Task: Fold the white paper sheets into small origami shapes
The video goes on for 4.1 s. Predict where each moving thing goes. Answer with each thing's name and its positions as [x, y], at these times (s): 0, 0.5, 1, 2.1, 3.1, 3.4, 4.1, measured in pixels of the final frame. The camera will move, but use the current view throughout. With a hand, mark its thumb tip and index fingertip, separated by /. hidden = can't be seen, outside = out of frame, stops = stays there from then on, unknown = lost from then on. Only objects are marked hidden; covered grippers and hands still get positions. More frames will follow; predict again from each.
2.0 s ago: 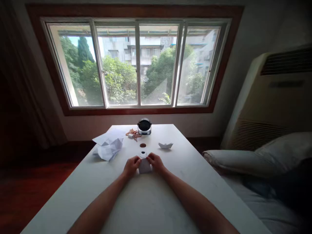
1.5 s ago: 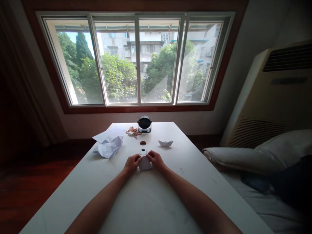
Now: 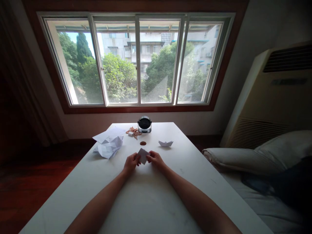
right hand: [147, 156]/[148, 157] [146, 158]/[145, 158] [146, 157]/[146, 160] [148, 155]/[148, 158] [148, 158]/[146, 148] [146, 161]/[141, 159] [146, 157]/[145, 158]

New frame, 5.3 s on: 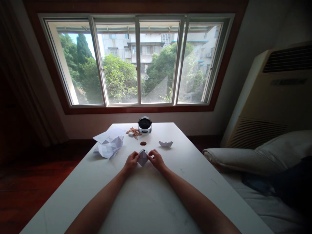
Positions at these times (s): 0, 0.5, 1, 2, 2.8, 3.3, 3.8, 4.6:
folded white origami paper: [142, 158] [142, 157] [144, 161] [142, 163] [147, 164] [146, 159] stops
left hand: [141, 155]/[139, 157] [140, 155]/[139, 156] [141, 156]/[141, 156] [140, 155]/[141, 158] [144, 160]/[143, 163] [142, 157]/[142, 160] stops
right hand: [148, 156]/[149, 157] [148, 155]/[149, 156] [148, 156]/[149, 157] [147, 156]/[148, 160] [148, 154]/[150, 157] [147, 157]/[148, 157] [147, 158]/[148, 159] [145, 161]/[145, 162]

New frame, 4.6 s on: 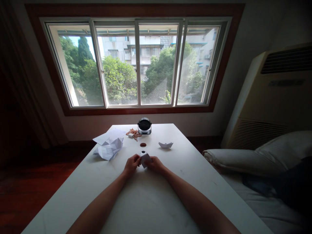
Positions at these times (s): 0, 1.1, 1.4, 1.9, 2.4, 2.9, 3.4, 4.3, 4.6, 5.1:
right hand: [145, 162]/[145, 163] [145, 161]/[145, 163] [146, 157]/[145, 161] [145, 160]/[145, 165] [145, 162]/[145, 165] [147, 156]/[148, 160] [147, 157]/[146, 161] [144, 163]/[145, 164] [144, 164]/[144, 164] [145, 161]/[147, 166]

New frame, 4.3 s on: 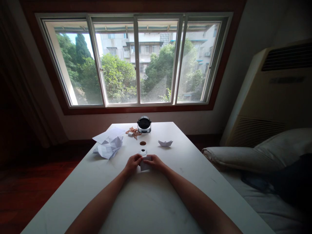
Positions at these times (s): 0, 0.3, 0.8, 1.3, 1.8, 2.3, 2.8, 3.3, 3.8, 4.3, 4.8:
folded white origami paper: [145, 164] [145, 162] [145, 162] [145, 163] [147, 162] [144, 156] [144, 159] [143, 158] [143, 159] [145, 164] [144, 164]
right hand: [144, 162]/[145, 162] [144, 162]/[144, 162] [145, 160]/[147, 164] [146, 156]/[147, 161] [149, 152]/[149, 159] [150, 153]/[151, 155] [147, 155]/[146, 154] [146, 156]/[147, 156] [146, 156]/[147, 161] [145, 159]/[145, 160] [145, 159]/[144, 162]

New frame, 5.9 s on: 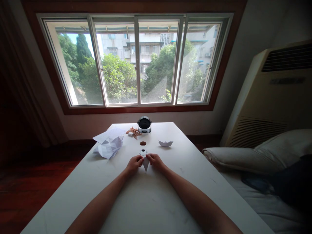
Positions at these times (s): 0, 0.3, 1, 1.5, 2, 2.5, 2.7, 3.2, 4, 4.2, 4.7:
folded white origami paper: [146, 163] [147, 163] [146, 160] [145, 158] [143, 154] [142, 153] [142, 153] [142, 153] [145, 157] [145, 159] [147, 161]
right hand: [147, 155]/[149, 162] [148, 153]/[150, 161] [146, 156]/[147, 161] [146, 157]/[145, 162] [145, 158]/[146, 162] [145, 158]/[147, 163] [145, 158]/[147, 163] [145, 158]/[148, 163] [146, 157]/[145, 158] [146, 158]/[144, 157] [148, 157]/[146, 159]

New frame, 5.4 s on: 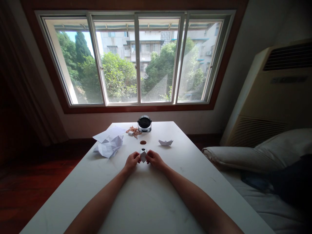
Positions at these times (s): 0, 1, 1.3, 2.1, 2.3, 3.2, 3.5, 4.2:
folded white origami paper: [143, 157] [147, 162] [147, 162] [143, 158] [142, 157] [144, 159] stops

